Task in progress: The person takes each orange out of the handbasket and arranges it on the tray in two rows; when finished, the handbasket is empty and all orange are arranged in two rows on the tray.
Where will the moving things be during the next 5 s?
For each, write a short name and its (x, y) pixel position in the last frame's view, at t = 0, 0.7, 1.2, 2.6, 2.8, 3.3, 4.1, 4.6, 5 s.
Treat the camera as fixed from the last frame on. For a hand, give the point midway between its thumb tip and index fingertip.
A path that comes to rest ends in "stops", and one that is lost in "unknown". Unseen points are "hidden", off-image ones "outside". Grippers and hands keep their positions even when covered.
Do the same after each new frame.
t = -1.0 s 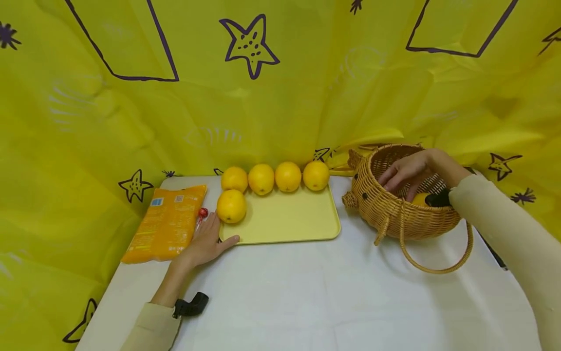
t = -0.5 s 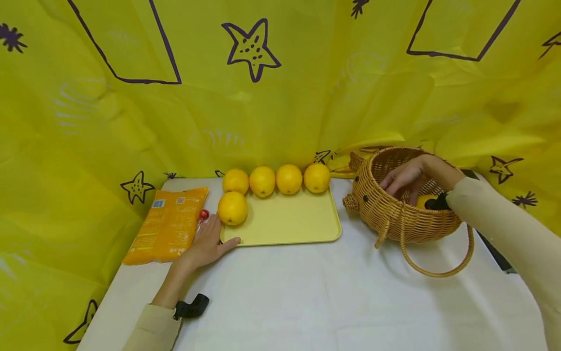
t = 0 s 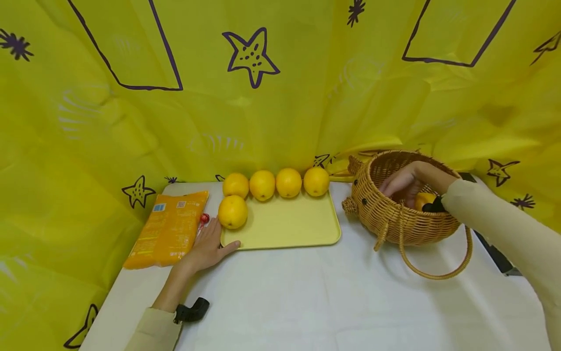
orange: hidden hidden hidden (401, 184) (407, 170) (376, 173) (353, 197) (349, 190) (341, 193)
right hand: (384, 208) (379, 210) (380, 206) (396, 172) (406, 156) (379, 152) (356, 174) (352, 182) (345, 188)

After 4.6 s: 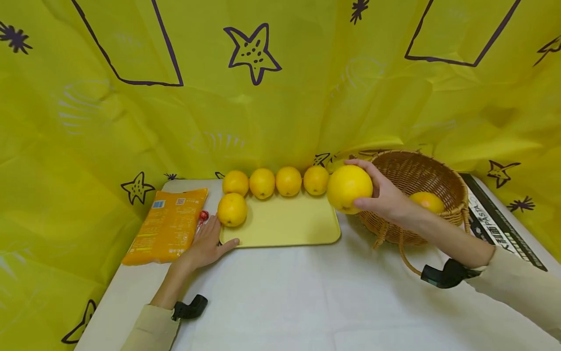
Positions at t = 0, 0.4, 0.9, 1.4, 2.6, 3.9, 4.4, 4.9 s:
orange: (350, 189) (341, 192) (325, 187) (306, 195) (263, 208) stops
right hand: (352, 182) (346, 188) (330, 183) (308, 190) (265, 203) (298, 207) (370, 168) (404, 189)

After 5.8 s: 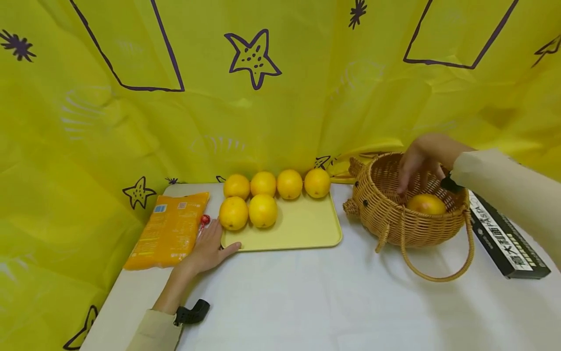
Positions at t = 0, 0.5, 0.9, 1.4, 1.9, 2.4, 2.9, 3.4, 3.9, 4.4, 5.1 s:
orange: (426, 206) (426, 206) (426, 206) (426, 206) (428, 203) (413, 195) (404, 179) (410, 156) (388, 176) (369, 186) (322, 202)
right hand: (403, 191) (404, 203) (412, 204) (411, 208) (413, 209) (406, 197) (401, 176) (424, 148) (403, 168) (379, 183) (328, 199)

